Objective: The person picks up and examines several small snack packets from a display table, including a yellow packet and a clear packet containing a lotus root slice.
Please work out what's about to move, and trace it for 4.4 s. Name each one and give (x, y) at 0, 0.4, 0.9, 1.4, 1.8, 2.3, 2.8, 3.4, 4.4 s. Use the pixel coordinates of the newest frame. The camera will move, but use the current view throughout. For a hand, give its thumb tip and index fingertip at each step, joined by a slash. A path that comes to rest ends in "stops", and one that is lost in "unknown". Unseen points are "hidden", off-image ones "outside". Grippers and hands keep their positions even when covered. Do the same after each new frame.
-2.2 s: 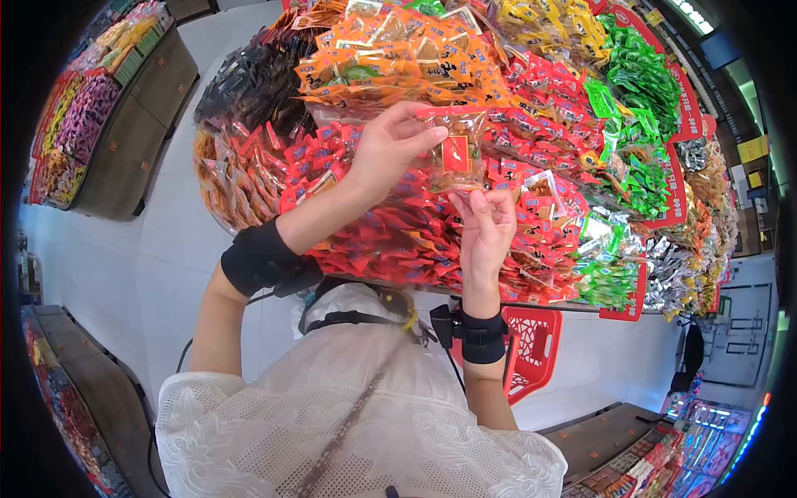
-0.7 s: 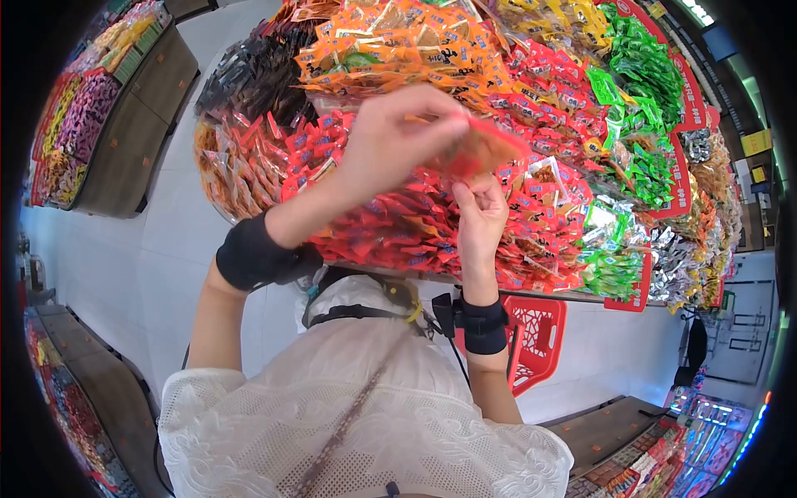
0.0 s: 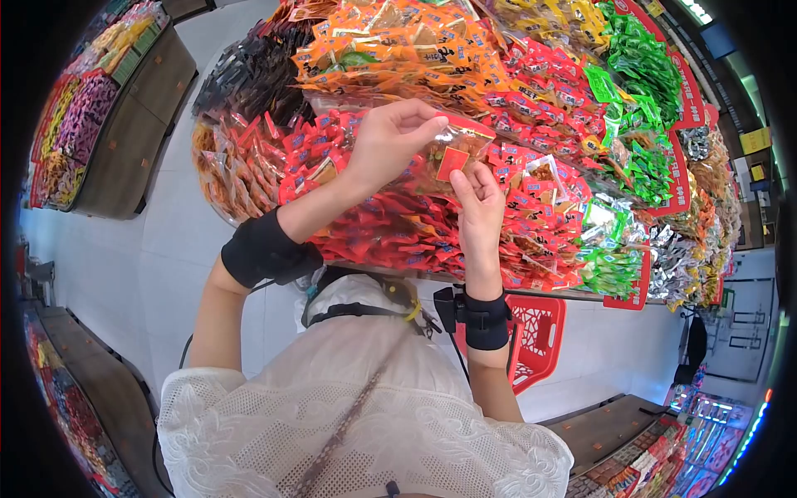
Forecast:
clear snack packet with red label: (453, 157) (456, 158) (457, 160) (457, 160) (419, 184) (338, 173) (310, 147) (268, 135) (262, 118)
left hand: (442, 120)/(441, 124) (443, 119)/(443, 124) (444, 123)/(445, 125) (442, 176)/(440, 154) (406, 199)/(409, 178) (319, 178)/(330, 158) (222, 133)/(227, 126) (259, 146)/(263, 137) (259, 162)/(276, 136)
right hand: (455, 172)/(458, 157) (459, 173)/(464, 159) (458, 176)/(464, 166) (457, 183)/(465, 173) (443, 195)/(457, 161) (368, 166)/(373, 156) (327, 147)/(330, 147) (282, 139)/(286, 139) (274, 119)/(279, 118)

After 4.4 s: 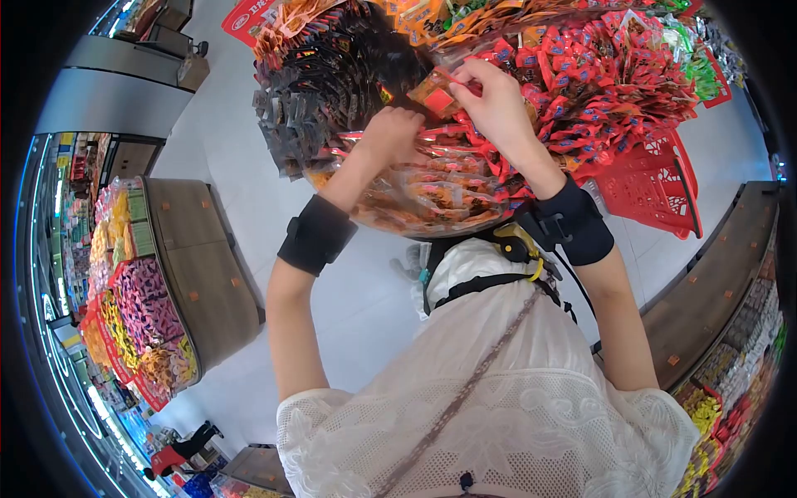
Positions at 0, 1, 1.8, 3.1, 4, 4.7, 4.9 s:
clear snack packet with red label: (437, 95) hidden (419, 119) hidden hidden hidden hidden
white-edged snack packet with yellow print: (634, 27) (634, 27) (634, 27) (634, 27) (634, 26) (647, 8) (653, 8)
left hand: (424, 157)/(420, 121) (418, 165)/(422, 141) (405, 118)/(406, 116) (529, 76)/(524, 71) (580, 85)/(574, 75) (604, 96)/(596, 86) (625, 90)/(617, 79)
right hand: (458, 86)/(463, 82) (413, 112)/(415, 109) (445, 115)/(440, 110) (632, 98)/(631, 86) (653, 25)/(650, 20) (663, 9)/(662, 6) (673, 11)/(672, 8)

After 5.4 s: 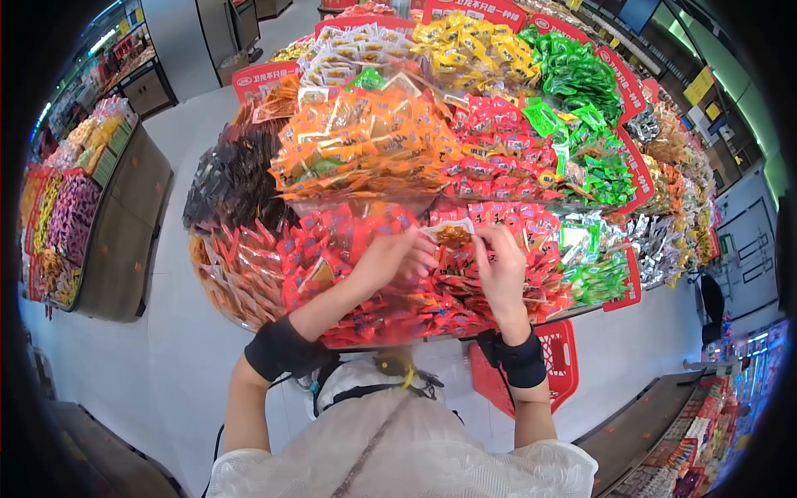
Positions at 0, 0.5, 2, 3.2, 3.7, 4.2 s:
white-edged snack packet with yellow print: (450, 233) (441, 243) (420, 252) (417, 265) (418, 264) (396, 256)
left hand: (416, 233)/(430, 251) (422, 253)/(423, 245) (431, 235)/(426, 229) (407, 241)/(412, 243) (408, 240)/(414, 241) (392, 256)/(392, 244)
right hand: (478, 239)/(480, 234) (469, 250)/(473, 236) (440, 256)/(439, 242) (430, 283)/(431, 260) (430, 282)/(431, 258) (419, 253)/(420, 234)

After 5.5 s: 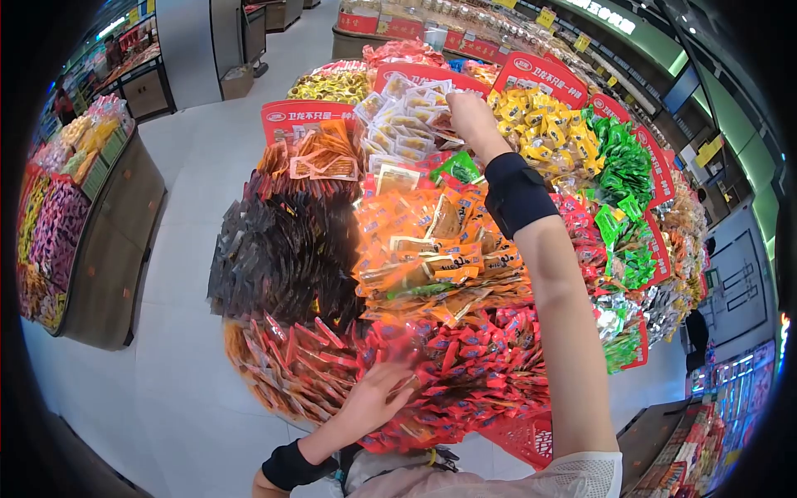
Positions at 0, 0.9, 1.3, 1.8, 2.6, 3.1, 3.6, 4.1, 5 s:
white-edged snack packet with chili filling: hidden hidden hidden hidden hidden (581, 394) (576, 384) (597, 376) (545, 411)
left hand: (411, 392)/(409, 374) (411, 389)/(410, 371) (417, 392)/(419, 375) (434, 395)/(437, 381) (455, 398)/(456, 387) (455, 402)/(454, 391) (453, 398)/(455, 385) (506, 407)/(513, 392) (541, 399)/(537, 392)
right hand: (455, 113)/(452, 107) (443, 124)/(444, 122) (455, 124)/(452, 121) (614, 266)/(609, 251) (576, 388)/(576, 381) (597, 384)/(597, 380) (582, 383)/(583, 379) (608, 378)/(611, 378) (543, 423)/(546, 430)

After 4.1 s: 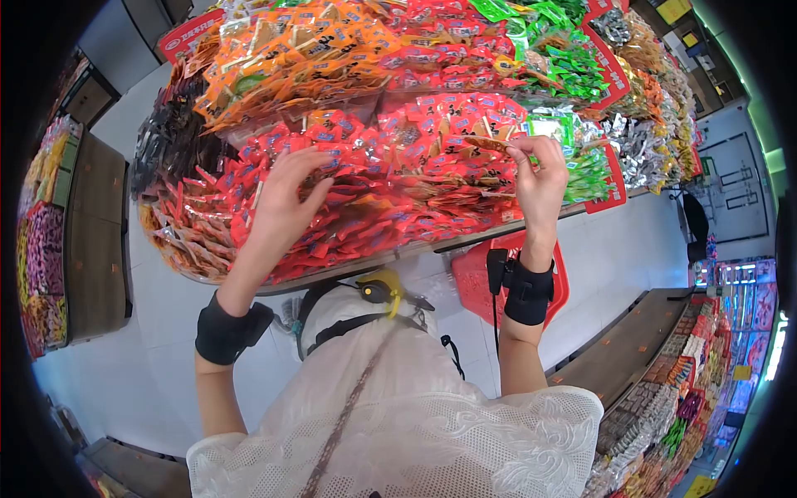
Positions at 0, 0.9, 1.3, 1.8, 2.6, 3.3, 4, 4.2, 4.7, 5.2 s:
white-edged snack packet with chili filling: (488, 144) (371, 174) (390, 173) (378, 152) (374, 167) (371, 178) (369, 185) (370, 186) (374, 184) (369, 206)
left hand: (328, 182)/(328, 158) (347, 150)/(357, 151) (359, 172)/(364, 162) (366, 177)/(356, 168) (362, 193)/(368, 178) (355, 180)/(363, 169) (352, 188)/(361, 174) (354, 188)/(363, 174) (357, 185)/(367, 175) (355, 198)/(388, 196)
right hand: (513, 150)/(517, 148) (394, 206)/(383, 206) (426, 165)/(424, 159) (425, 140)/(408, 131) (398, 139)/(387, 143) (389, 148)/(383, 153) (386, 156)/(378, 157) (388, 157)/(381, 157) (393, 157)/(384, 155) (389, 179)/(384, 160)

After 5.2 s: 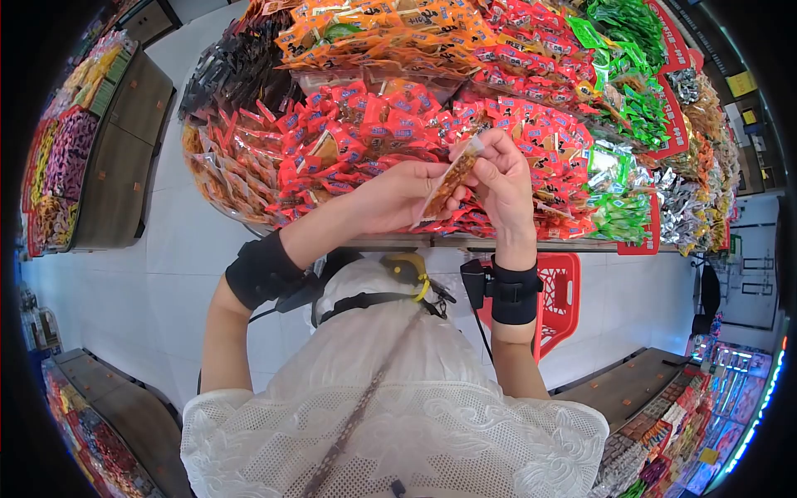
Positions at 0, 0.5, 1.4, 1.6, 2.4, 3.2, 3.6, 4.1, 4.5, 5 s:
white-edged snack packet with chili filling: (450, 182) (468, 157) (465, 160) (458, 150) (462, 144) (397, 123) outside outside outside outside
left hand: (439, 170)/(468, 178) (436, 174)/(446, 158) (440, 179)/(446, 161) (435, 165)/(437, 150) (431, 185)/(452, 168) (357, 169)/(375, 145) (295, 139)/(296, 115) (285, 144)/(287, 132) stops
right hand: (477, 162)/(475, 143) (494, 143)/(504, 132) (496, 143)/(481, 132) (498, 139)/(479, 131) (525, 146)/(492, 136) (431, 125)/(440, 123) (471, 3)/(477, 2) outside outside outside

